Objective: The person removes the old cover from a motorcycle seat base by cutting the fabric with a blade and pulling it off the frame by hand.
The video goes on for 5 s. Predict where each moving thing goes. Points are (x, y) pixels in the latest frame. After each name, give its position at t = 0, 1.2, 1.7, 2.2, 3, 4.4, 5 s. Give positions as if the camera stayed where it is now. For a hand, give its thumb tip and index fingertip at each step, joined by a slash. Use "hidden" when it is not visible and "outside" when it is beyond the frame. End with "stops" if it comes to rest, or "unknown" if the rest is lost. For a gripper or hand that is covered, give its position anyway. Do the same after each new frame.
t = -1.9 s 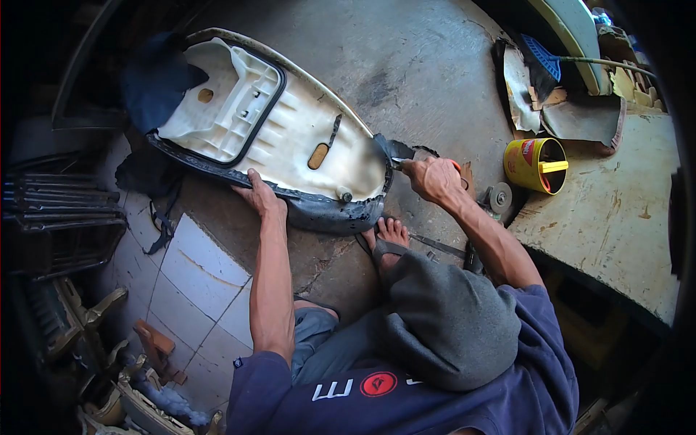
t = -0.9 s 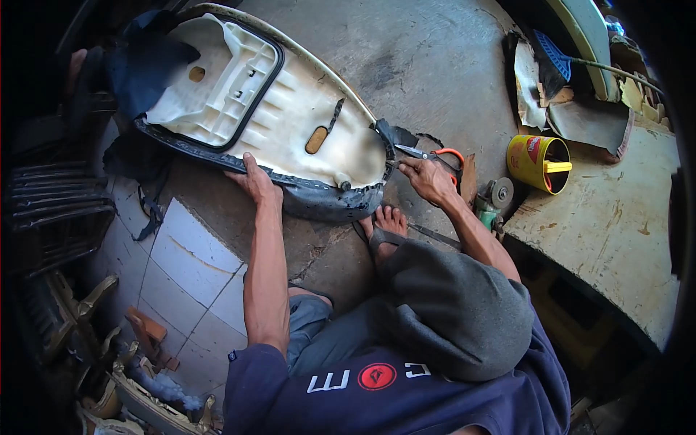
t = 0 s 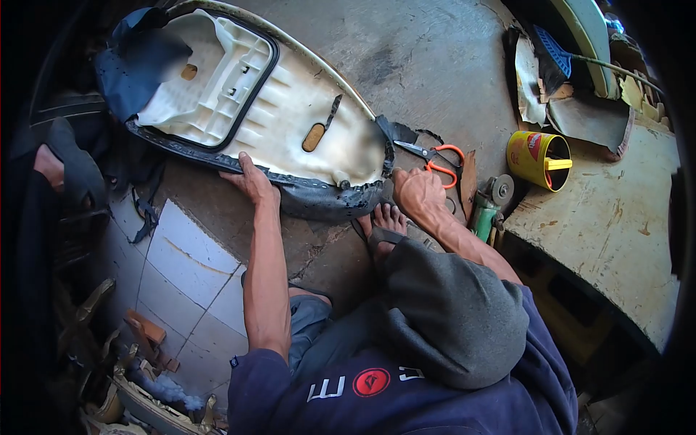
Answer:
white plastic motorcycle seat base: (261, 104) (260, 102) (261, 102) (260, 104) (243, 88) (237, 100) (227, 107)
old dark vinyl seat cover: (332, 203) (332, 200) (333, 202) (328, 201) (305, 202) stops
small metal pliers: (393, 173) (398, 152) (388, 140) (398, 137) (400, 159) (387, 140) (388, 173)
dark vinyl scrap: (399, 133) (399, 133) (399, 133) hidden hidden hidden (399, 174)
left hand: (243, 153)/(222, 160) (247, 149)/(221, 161) (249, 150)/(223, 153) (246, 152)/(219, 169) (368, 149)/(372, 127) (372, 146)/(371, 127) (356, 170)/(362, 153)
right hand: (400, 177)/(400, 180) (403, 154)/(399, 155) (398, 147)/(399, 144) (402, 141)/(399, 132) (399, 166)/(405, 172) (384, 151)/(395, 143) (382, 179)/(390, 187)

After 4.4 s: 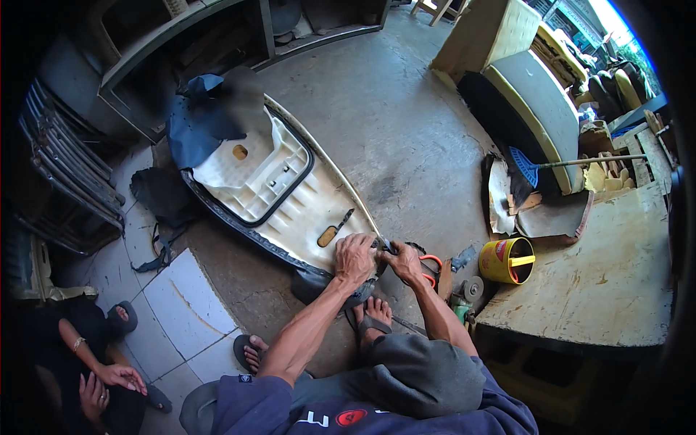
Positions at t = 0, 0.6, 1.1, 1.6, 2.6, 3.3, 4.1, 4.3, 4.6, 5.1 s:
white plastic motorcycle seat base: (281, 190) (270, 193) (279, 186) (296, 197) (294, 190) (282, 189) (300, 189) stops
old dark vinyl seat cover: (311, 285) (311, 285) (311, 285) (311, 285) (311, 285) (315, 283) (318, 270) stops
small metal pliers: (383, 247) (381, 272) hidden hidden (388, 262) (400, 284) hidden hidden hidden hidden
thin steel knife blade: (409, 324) (409, 324) (409, 324) (409, 324) (409, 324) (405, 310) (399, 293) (397, 275) (391, 270) (388, 268)
dark vinyl scrap: hidden (389, 277) (412, 285) (451, 173) stops
left hand: (372, 248)/(373, 233) (358, 264)/(365, 251) (373, 245)/(373, 236) (359, 250)/(365, 236) (357, 247)/(364, 234) (373, 299)/(374, 292) (373, 264)/(373, 254) (370, 257)/(370, 255) stops
right hand: (380, 254)/(388, 250) (375, 276)/(381, 285) (415, 284)/(414, 286) (394, 285)/(395, 283) (394, 265)/(391, 269) (400, 289)/(403, 286) (400, 313)/(410, 292) (405, 298)/(405, 276) (399, 289)/(399, 271) (397, 285)/(399, 273)

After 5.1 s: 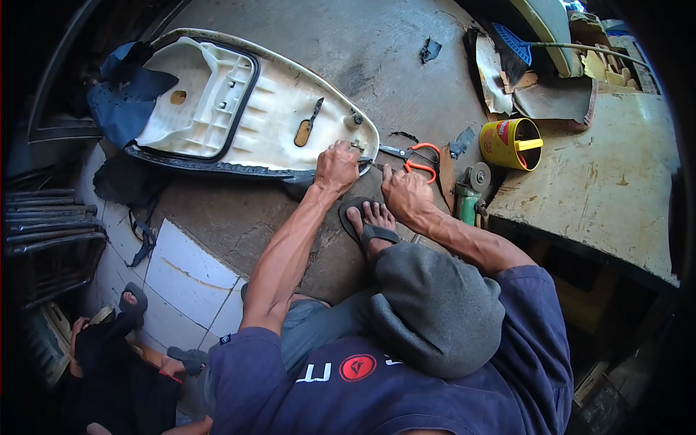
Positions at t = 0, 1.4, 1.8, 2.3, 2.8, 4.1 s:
old dark vinyl seat cover: (301, 186) (301, 186) (299, 184) (301, 184) (301, 183) (337, 189)
thin steel knife blade: (378, 166) (380, 176) (375, 175) (371, 179) (372, 177) (364, 177)
left hand: (353, 162)/(355, 158) (359, 155)/(349, 155) (358, 155)/(347, 154) (356, 152)/(348, 152) (360, 147)/(350, 145) (357, 153)/(350, 148)
right hand: (393, 186)/(392, 170) (391, 195)/(385, 176) (392, 192)/(391, 183) (372, 198)/(370, 176) (389, 197)/(379, 177) (363, 205)/(376, 192)

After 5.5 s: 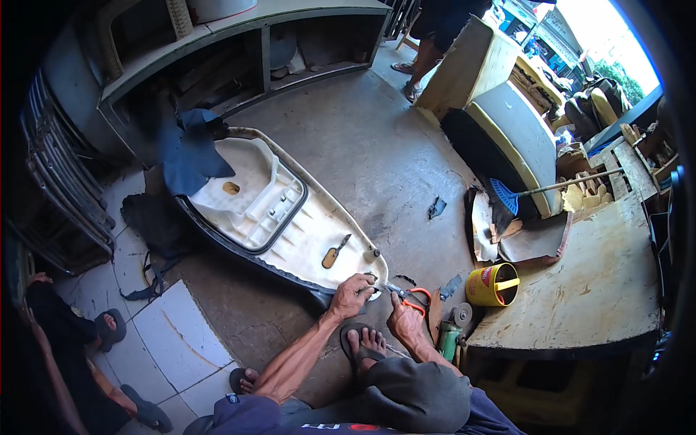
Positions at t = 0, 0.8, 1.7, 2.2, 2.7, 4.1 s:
white plastic motorcycle seat base: (278, 217) (312, 208) (301, 215) (304, 213) (302, 216) (329, 239)
old dark vinyl seat cover: (323, 298) (356, 287) (356, 290) (349, 284) (343, 291) (383, 292)
thin steel knife blade: (391, 289) (424, 275) (415, 272) hidden hidden (413, 349)
left hand: (374, 289)/(373, 285) (401, 281)/(404, 290) (390, 265)/(397, 270) (392, 263)/(401, 266) (382, 279)/(384, 287) (327, 312)/(339, 276)
right hand: (395, 312)/(394, 295) (414, 282)/(400, 289) (408, 278)/(398, 280) (422, 265)/(400, 258) (421, 264)/(406, 258) (404, 311)/(415, 300)

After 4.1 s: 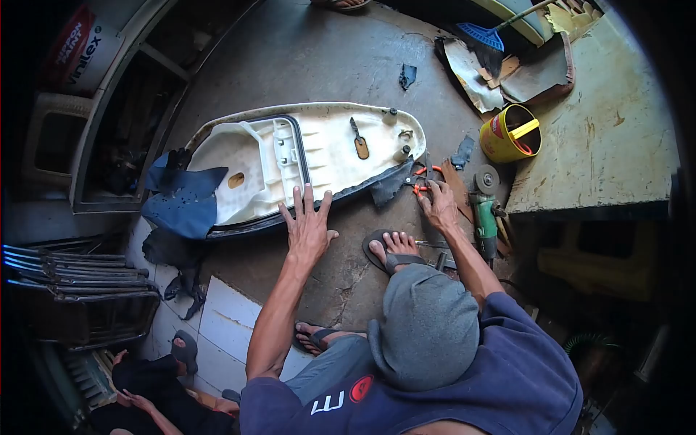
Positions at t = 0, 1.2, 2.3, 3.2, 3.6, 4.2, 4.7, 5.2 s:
small metal pliers: hidden hidden (432, 178) (415, 182) (421, 179) (423, 177) (417, 176) (418, 174)
left hand: (336, 233)/(328, 192) (377, 189)/(372, 188) (377, 183)/(371, 179) (375, 182)/(370, 178) (377, 181)/(371, 179) (374, 174)/(370, 173) (374, 180)/(370, 179) (374, 183)/(369, 181)
right hand: (422, 196)/(430, 180) (447, 194)/(450, 180) (439, 193)/(438, 186) (426, 193)/(420, 181) (431, 190)/(432, 189) (433, 184)/(431, 175) (438, 180)/(425, 173) (442, 181)/(425, 173)

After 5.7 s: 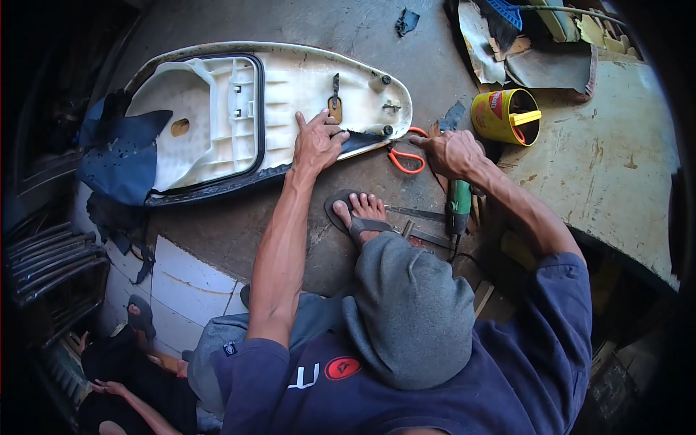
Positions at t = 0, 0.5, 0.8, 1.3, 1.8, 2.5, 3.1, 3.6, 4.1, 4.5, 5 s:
small metal pliers: (405, 139) (394, 148) (382, 148) (379, 150) (380, 149) (387, 148) (384, 146) (377, 153) (373, 151) stops
right hand: (437, 154)/(418, 140) (411, 159)/(410, 156) (394, 163)/(397, 163) (393, 170)/(396, 168) (392, 168)/(392, 163) (394, 163)/(393, 157) (395, 169)/(396, 158) (389, 171)/(383, 159) (385, 173)/(383, 164) (377, 162)/(385, 165) (379, 174)/(381, 165)

